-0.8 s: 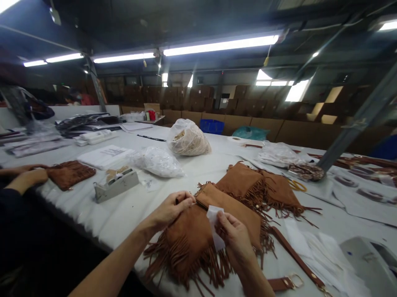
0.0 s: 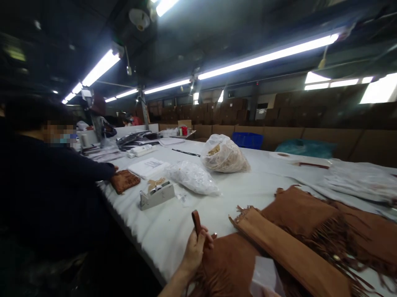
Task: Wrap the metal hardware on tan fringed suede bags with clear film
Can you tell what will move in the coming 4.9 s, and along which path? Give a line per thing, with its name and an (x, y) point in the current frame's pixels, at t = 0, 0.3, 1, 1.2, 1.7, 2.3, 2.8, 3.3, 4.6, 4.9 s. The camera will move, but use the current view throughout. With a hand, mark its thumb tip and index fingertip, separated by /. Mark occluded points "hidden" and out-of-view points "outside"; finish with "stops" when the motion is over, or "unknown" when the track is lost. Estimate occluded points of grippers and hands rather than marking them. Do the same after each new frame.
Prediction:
tan fringed suede bag: (231, 266) (242, 280) (243, 285) (242, 283) (242, 279) (243, 281) (241, 278) hidden (232, 278) (233, 283)
brown wrist strap with gold clasp: (197, 224) (221, 252) (243, 284) (244, 283) (246, 286) (254, 290) (254, 283) (235, 253) (219, 242) (220, 237)
long clear film sleeve: (271, 278) (270, 280) outside outside outside (279, 288) (268, 282) (243, 253) (223, 236) (223, 228)
left hand: (203, 228)/(205, 232) (235, 261)/(235, 262) (263, 296)/outside outside outside/(253, 290) (254, 290)/outside (252, 286)/outside unknown

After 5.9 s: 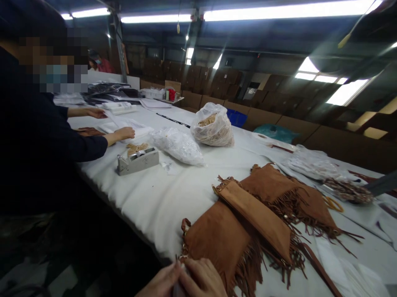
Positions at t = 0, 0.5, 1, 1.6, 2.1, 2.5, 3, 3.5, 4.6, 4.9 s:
tan fringed suede bag: (217, 243) (220, 239) (220, 236) (222, 237) (221, 239) (221, 241) (219, 242) (217, 245) (218, 239) (222, 237)
brown wrist strap with gold clasp: (179, 285) (161, 276) (163, 268) (166, 272) (168, 279) (172, 287) (175, 290) (178, 294) (180, 279) (180, 271)
long clear film sleeve: (179, 287) (157, 282) (157, 273) (164, 277) (166, 282) (170, 290) (180, 290) (178, 292) (186, 268) (186, 261)
left hand: (178, 260)/(186, 275) (160, 284)/(159, 294) (163, 266)/(159, 278) (169, 261)/(164, 267) (180, 258)/(176, 274) (183, 267)/(177, 281) (192, 259)/(184, 271) (190, 258)/(186, 270) (191, 265)/(184, 272) (190, 262)/(184, 269)
right hand: (186, 284)/(179, 270) (179, 252)/(173, 247) (184, 251)/(186, 255) (185, 257)/(187, 262) (183, 261)/(186, 267) (197, 263)/(192, 262) (192, 269)/(192, 274) (190, 277)/(187, 280) (199, 247)/(194, 247) (191, 265)/(193, 235)

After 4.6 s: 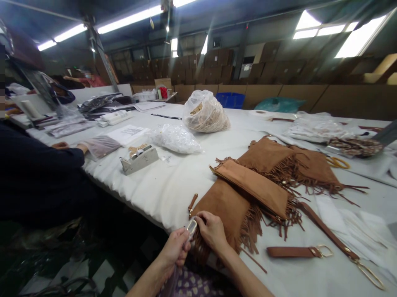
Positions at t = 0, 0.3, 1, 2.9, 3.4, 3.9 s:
brown wrist strap with gold clasp: (184, 242) (181, 234) hidden hidden hidden (187, 244)
right hand: (198, 217)/(196, 218) (193, 231)/(191, 207) (194, 238)/(184, 225) outside unknown

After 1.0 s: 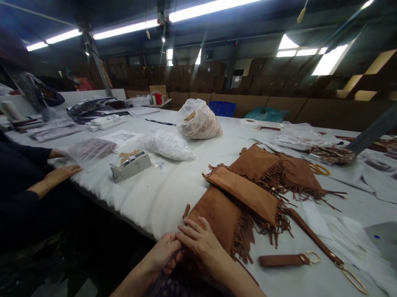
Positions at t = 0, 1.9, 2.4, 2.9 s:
tan fringed suede bag: (217, 219) (217, 216) (215, 221) (212, 227)
right hand: (186, 250)/(176, 236) outside unknown

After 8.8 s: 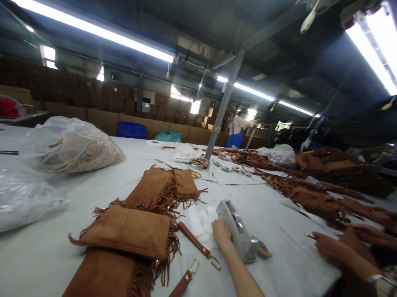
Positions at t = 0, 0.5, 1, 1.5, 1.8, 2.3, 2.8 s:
small clear film sleeve: (211, 227) (222, 228) (139, 295) outside outside outside (84, 287)
right hand: (213, 220)/(215, 223) (219, 218)/(217, 222) outside outside outside outside (70, 291)/outside

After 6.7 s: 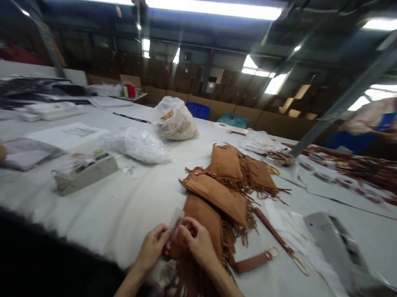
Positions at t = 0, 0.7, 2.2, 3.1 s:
tan fringed suede bag: (202, 231) (197, 230) (196, 227) (208, 243)
small clear film sleeve: (176, 224) (165, 224) (179, 235) (206, 228)
left hand: (170, 230)/(169, 235) (166, 233)/(167, 233) (164, 247)/(171, 250) (197, 223)/(200, 226)
right hand: (178, 228)/(177, 229) (167, 230)/(166, 239) (170, 239)/(171, 235) (204, 217)/(203, 227)

